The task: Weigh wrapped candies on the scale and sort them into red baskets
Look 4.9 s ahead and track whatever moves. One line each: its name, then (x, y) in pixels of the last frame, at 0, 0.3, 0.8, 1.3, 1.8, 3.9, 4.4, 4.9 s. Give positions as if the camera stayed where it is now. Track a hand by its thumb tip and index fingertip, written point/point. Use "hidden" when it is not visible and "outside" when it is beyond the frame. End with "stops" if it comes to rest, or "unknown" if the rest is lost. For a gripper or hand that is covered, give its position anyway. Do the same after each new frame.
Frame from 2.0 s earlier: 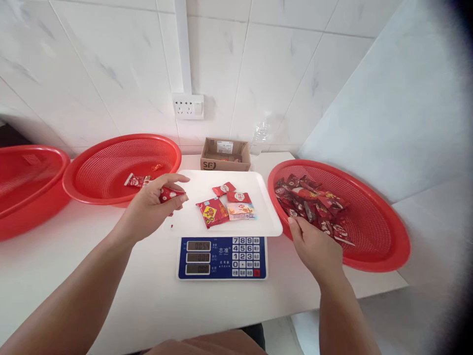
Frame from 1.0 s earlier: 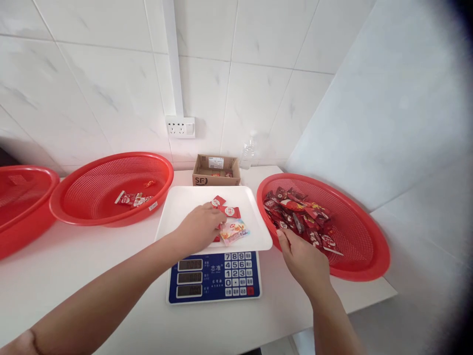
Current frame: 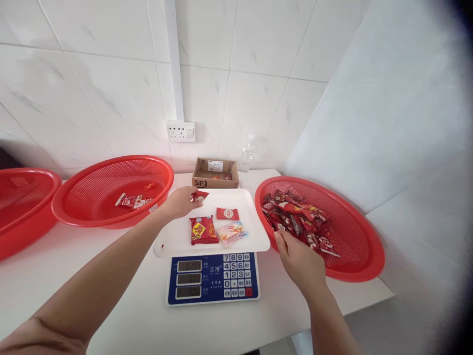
red plastic basket: (113, 191) (113, 191) (113, 191) (113, 191) (113, 191) hidden outside outside
red plastic basket: (24, 209) (24, 209) (24, 209) (24, 209) (24, 209) (24, 209) (61, 206) (88, 204)
small red candy with round white logo: (200, 197) (178, 188) (168, 199) (173, 199) (208, 206) stops
handful of red candies: hidden (168, 203) (158, 219) (169, 221) hidden hidden hidden hidden
left hand: (202, 202)/(199, 200) (184, 184)/(182, 186) (171, 194)/(169, 198) (180, 198)/(178, 201) (206, 202)/(204, 197) unknown
right hand: (279, 234)/(276, 238) (279, 235)/(278, 237) (279, 235)/(278, 239) (279, 235)/(278, 238) (279, 235)/(276, 237) (279, 230)/(288, 218) stops

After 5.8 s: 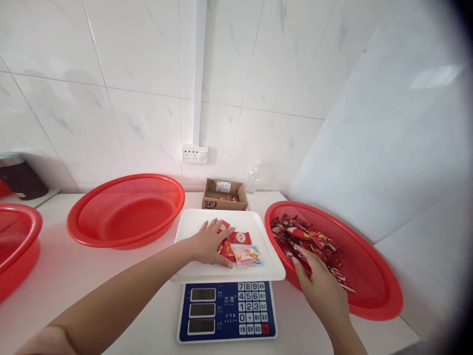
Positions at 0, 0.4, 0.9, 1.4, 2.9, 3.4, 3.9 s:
pastel candy packet: (247, 255) (247, 255) (247, 255) (256, 259) (135, 227) stops
small red candy with round white logo: (224, 226) (203, 218) (176, 208) (152, 199) stops
small red candy with round white logo: (240, 238) (240, 238) (240, 238) (251, 241) (119, 213) stops
left hand: (236, 271)/(234, 229) (226, 254)/(228, 237) (164, 205)/(153, 189) (260, 268)/(262, 250) (159, 262)/(158, 247) (155, 258)/(157, 247) (154, 256)/(158, 250)

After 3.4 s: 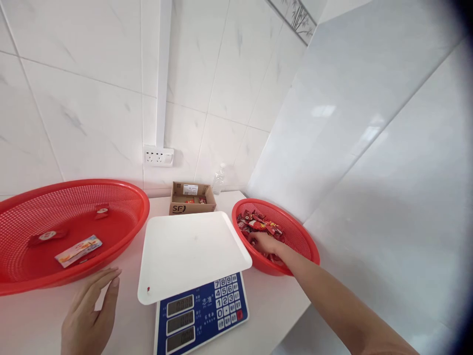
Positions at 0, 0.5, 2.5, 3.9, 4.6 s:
red polka-dot candy: hidden (224, 238) (195, 261) stops
dark red candy packet: hidden (220, 221) (172, 246) stops
red and white candy: hidden hidden hidden (210, 219) (233, 245)
left hand: (115, 284)/(118, 270) (114, 282)/(119, 273) (125, 282)/(127, 273) stops

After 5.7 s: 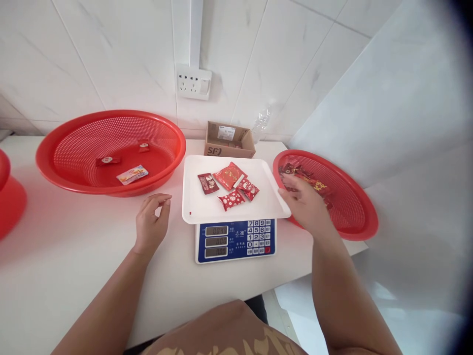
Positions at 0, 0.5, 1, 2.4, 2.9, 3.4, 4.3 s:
red plastic basket: (7, 192) (7, 192) (7, 192) (7, 192) (7, 192) (35, 145) (124, 124)
red plastic basket: (111, 153) (111, 153) (111, 153) hidden hidden outside outside
right hand: (280, 189)/(281, 175) (302, 200)/(295, 198) (302, 199)/(296, 199) (301, 200)/(291, 199) stops

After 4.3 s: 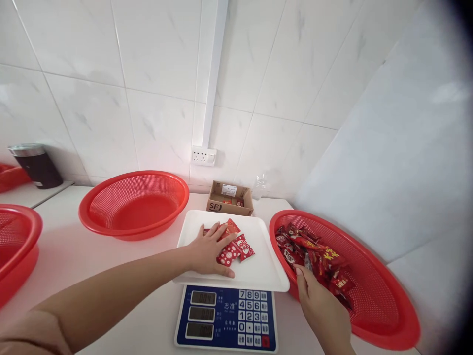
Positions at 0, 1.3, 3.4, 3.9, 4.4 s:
red polka-dot candy: (228, 254) (151, 211) stops
dark red candy packet: (208, 233) (128, 224) stops
left hand: (236, 279)/(237, 234) (198, 208)/(194, 197) (168, 269)/(170, 259) unknown

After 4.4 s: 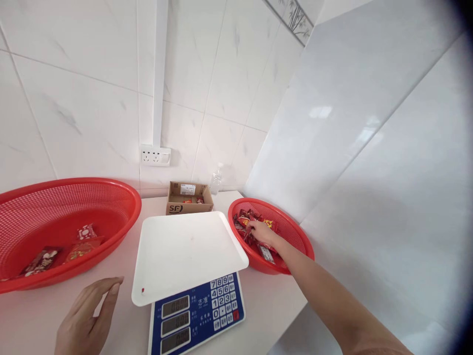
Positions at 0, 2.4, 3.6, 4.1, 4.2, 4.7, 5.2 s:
red and gold candy packet: hidden (260, 225) (199, 230) stops
small red candy: hidden hidden hidden (262, 295) (253, 297) (250, 300) (247, 298)
left hand: (114, 292)/(118, 282) (115, 287)/(120, 281) (101, 297)/(111, 289) (88, 334)/(95, 325) (99, 327)/(105, 321) (108, 320)/(106, 319) (106, 324)/(106, 323)

